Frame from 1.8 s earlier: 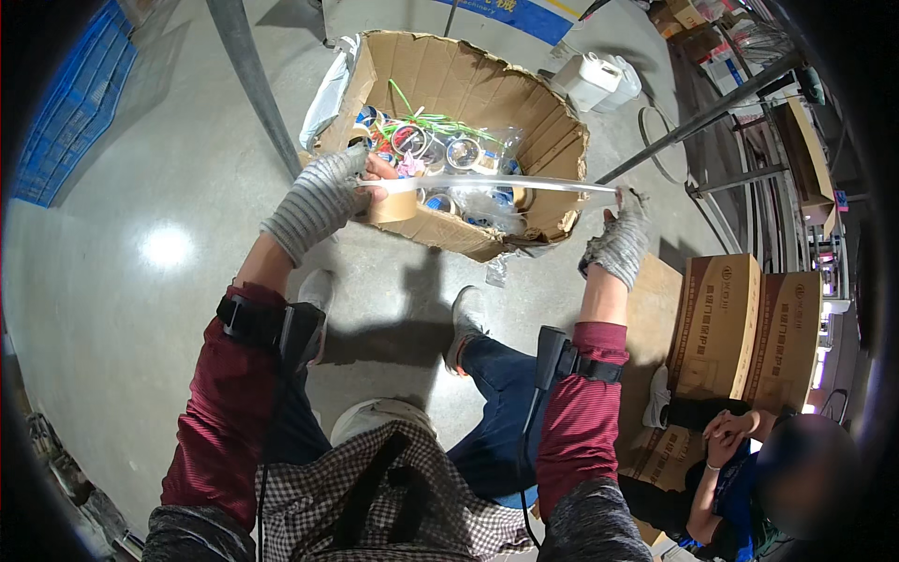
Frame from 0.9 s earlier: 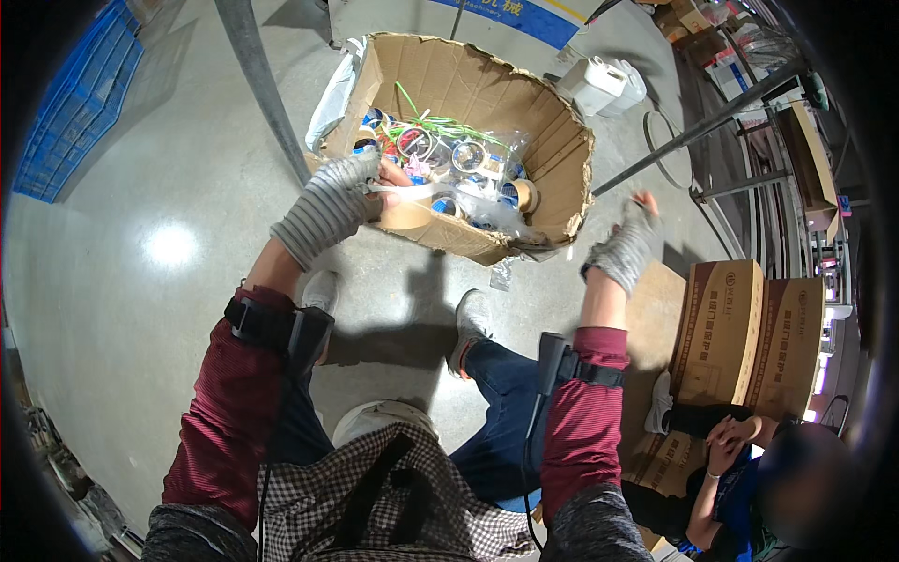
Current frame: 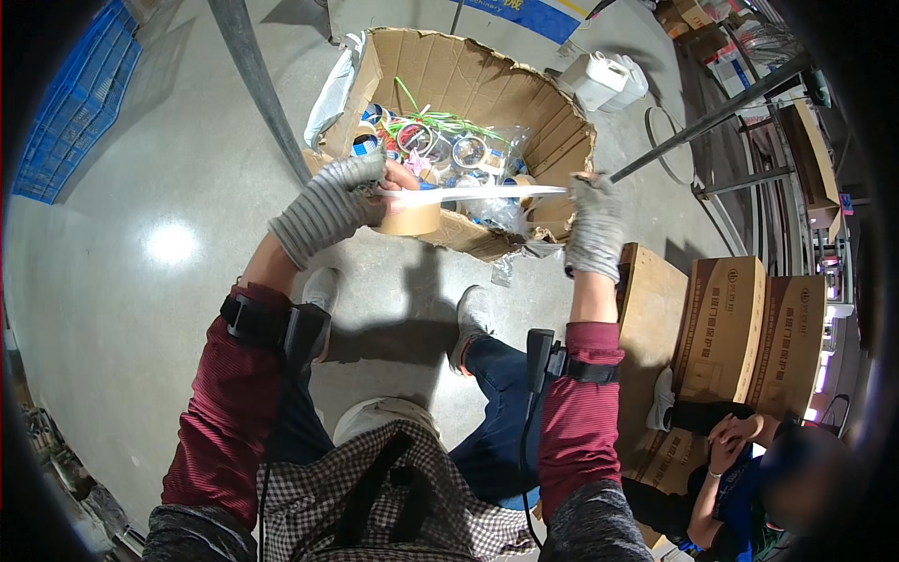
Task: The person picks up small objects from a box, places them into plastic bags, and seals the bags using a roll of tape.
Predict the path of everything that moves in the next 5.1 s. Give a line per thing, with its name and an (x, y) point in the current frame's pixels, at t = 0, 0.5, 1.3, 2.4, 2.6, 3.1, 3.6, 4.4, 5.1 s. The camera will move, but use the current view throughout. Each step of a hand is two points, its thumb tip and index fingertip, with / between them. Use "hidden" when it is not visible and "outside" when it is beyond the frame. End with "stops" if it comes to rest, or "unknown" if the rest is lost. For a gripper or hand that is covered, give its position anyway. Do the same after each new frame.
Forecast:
tape roll with brown cardboard core: (410, 214) (406, 208) (407, 214) (407, 215) (417, 224) (409, 220) (394, 208) (374, 191) (417, 197)
strip of clear tape: (499, 192) (509, 200) (495, 186) (476, 202) (460, 215) (474, 203) (501, 182) (497, 183) (483, 187)
left hand: (409, 206)/(411, 192) (409, 197)/(403, 186) (405, 210)/(410, 195) (394, 209)/(398, 190) (396, 219)/(405, 195) (395, 217)/(405, 195) (391, 201)/(392, 186) (370, 185)/(370, 170) (395, 186)/(396, 179)
right hand: (575, 179)/(571, 180) (655, 215)/(660, 208) (568, 182)/(563, 176) (508, 204)/(502, 195) (463, 206)/(464, 172) (499, 208)/(499, 202) (624, 189)/(622, 192) (668, 224)/(659, 218) (512, 183)/(510, 174)

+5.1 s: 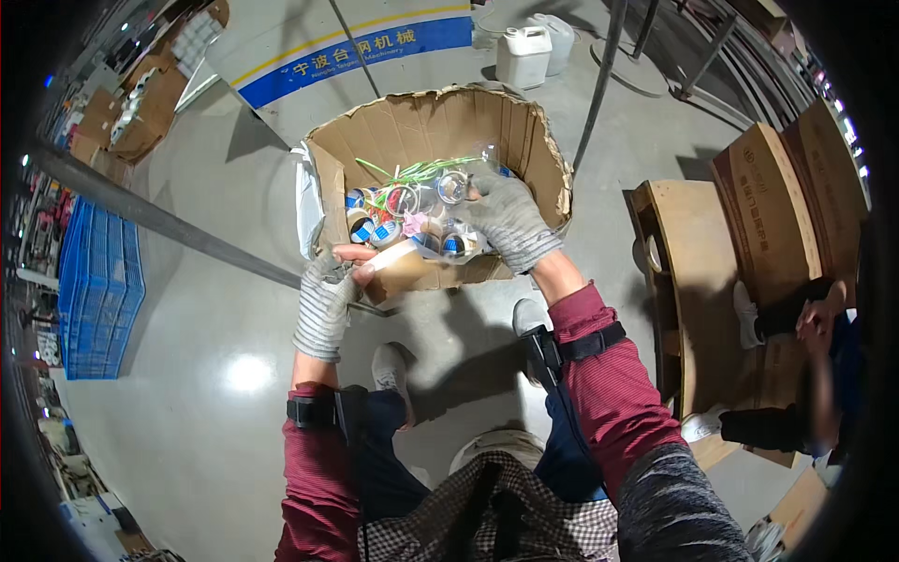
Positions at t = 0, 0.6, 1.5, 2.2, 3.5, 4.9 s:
tape roll with brown cardboard core: (395, 268) (394, 271) (380, 290) (367, 284) (375, 299) (386, 283)
strip of clear tape: (447, 229) (437, 250) (482, 205) (487, 213) (416, 263) (425, 243)
left hand: (372, 269)/(373, 261) (358, 270)/(356, 258) (369, 284)/(369, 270) (364, 281)/(361, 267) (381, 275)/(369, 274) (394, 278)/(391, 255)
right hand: (473, 209)/(469, 202) (427, 254)/(422, 244) (581, 142)/(584, 152) (639, 145)/(633, 150) (434, 234)/(424, 220) (458, 220)/(465, 210)

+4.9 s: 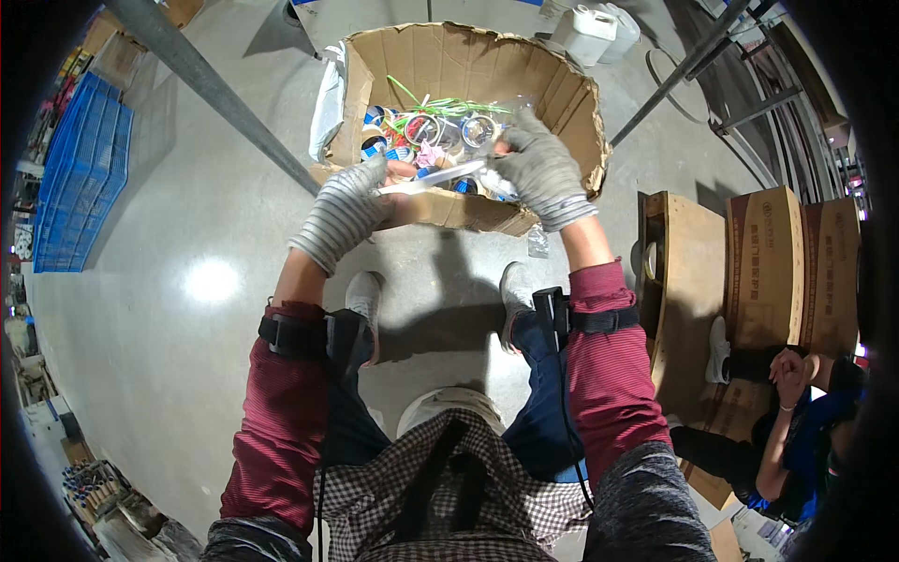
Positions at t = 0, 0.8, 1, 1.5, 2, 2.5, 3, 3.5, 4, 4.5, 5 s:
tape roll with brown cardboard core: (399, 204) (366, 207) (366, 208) (374, 204) (408, 207) (407, 212) (373, 211) (378, 210) (386, 203) (404, 210) (386, 210)
strip of clear tape: (452, 173) (481, 163) (482, 164) (483, 173) (430, 188) (452, 182) (482, 166) (488, 168) (485, 176) (439, 187) (467, 167)
left hand: (410, 200)/(411, 175) (371, 194)/(368, 187) (372, 194)/(371, 186) (377, 191)/(378, 183) (414, 193)/(414, 179) (394, 212)/(414, 188) (364, 209)/(376, 192) (376, 203)/(383, 189) (385, 199)/(382, 183) (401, 208)/(403, 188) (379, 210)/(386, 191)
right hand: (493, 160)/(501, 152) (599, 144)/(607, 142) (600, 141)/(603, 137) (606, 145)/(601, 133) (436, 183)/(433, 167) (485, 173)/(493, 165) (610, 148)/(610, 149) (616, 150)/(628, 133) (590, 124)/(588, 112) (445, 191)/(456, 176) (551, 150)/(559, 145)

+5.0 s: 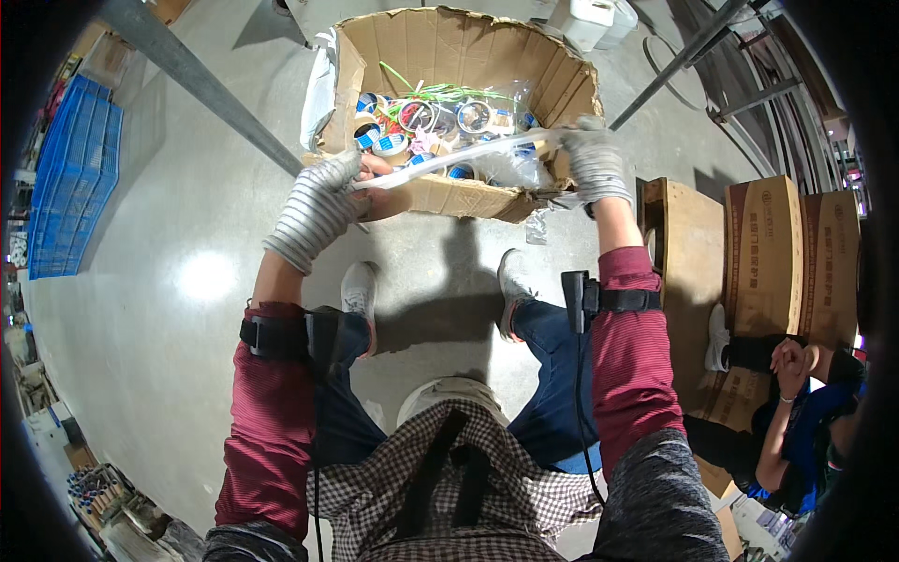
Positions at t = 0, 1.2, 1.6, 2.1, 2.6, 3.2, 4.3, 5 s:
tape roll with brown cardboard core: (386, 197) (399, 192) (406, 193) (387, 197) (383, 201) (399, 197) (419, 186) (417, 181)
strip of clear tape: (471, 152) (481, 161) (443, 164) (473, 142) (479, 171) (430, 172) (449, 144) (504, 156)
left hand: (379, 196)/(387, 176) (392, 190)/(396, 173) (396, 194)/(403, 174) (380, 201)/(392, 174) (376, 201)/(384, 183) (389, 196)/(403, 175) (404, 197)/(417, 169) (413, 186)/(415, 164)
right hand: (557, 135)/(564, 131) (533, 113)/(523, 100) (455, 164)/(459, 149) (578, 112)/(575, 104) (633, 103)/(640, 92) (428, 177)/(447, 170) (456, 151)/(466, 144) (591, 119)/(583, 115)

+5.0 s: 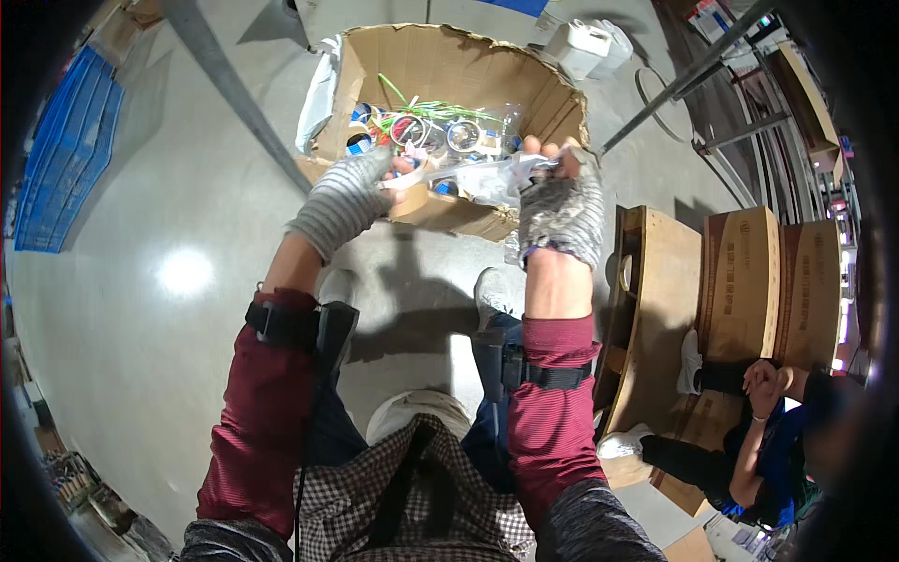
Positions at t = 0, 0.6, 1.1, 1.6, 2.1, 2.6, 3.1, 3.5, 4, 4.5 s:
tape roll with brown cardboard core: (405, 192) (418, 170) (426, 184) (421, 188) (405, 166) (412, 183) (405, 166) (404, 166) (399, 172) (413, 172)
strip of clear tape: (489, 174) (450, 180) (465, 155) (500, 177) (436, 173) (506, 149) (433, 198) (433, 179) (524, 162) (450, 167)
left hand: (401, 197)/(404, 177) (419, 181)/(414, 167) (423, 216)/(415, 190) (412, 213)/(400, 196) (401, 193)/(389, 177) (406, 204)/(390, 191) (402, 193)/(389, 182) (411, 190)/(396, 181) (394, 191)/(377, 174) (416, 194)/(407, 178)
right hand: (574, 145)/(567, 141) (434, 200)/(453, 171) (472, 159)/(479, 155) (590, 132)/(576, 133) (440, 193)/(446, 187) (590, 129)/(583, 130) (429, 191)/(460, 189) (429, 218)/(429, 203) (631, 139)/(620, 141) (443, 177)/(470, 167)

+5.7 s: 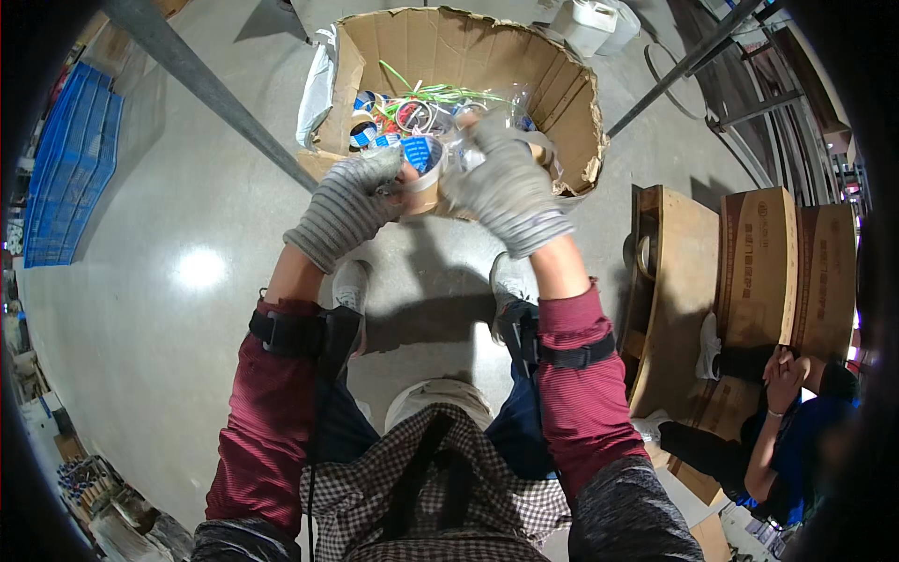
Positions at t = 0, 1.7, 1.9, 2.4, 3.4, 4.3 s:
tape roll with brown cardboard core: (419, 173) (391, 212) (389, 212) (374, 203) (398, 181) (422, 206)
strip of clear tape: (459, 162) (423, 173) (417, 175) (419, 157) (494, 114) hidden
left hand: (409, 196)/(405, 182) (400, 162)/(392, 156) (392, 163)/(378, 162) (376, 155)/(362, 153) (405, 177)/(409, 141) (400, 213)/(410, 168)
right hand: (455, 168)/(469, 122) (418, 182)/(408, 165) (416, 170)/(408, 153) (463, 162)/(464, 153) (522, 117)/(518, 108) (449, 165)/(436, 154)

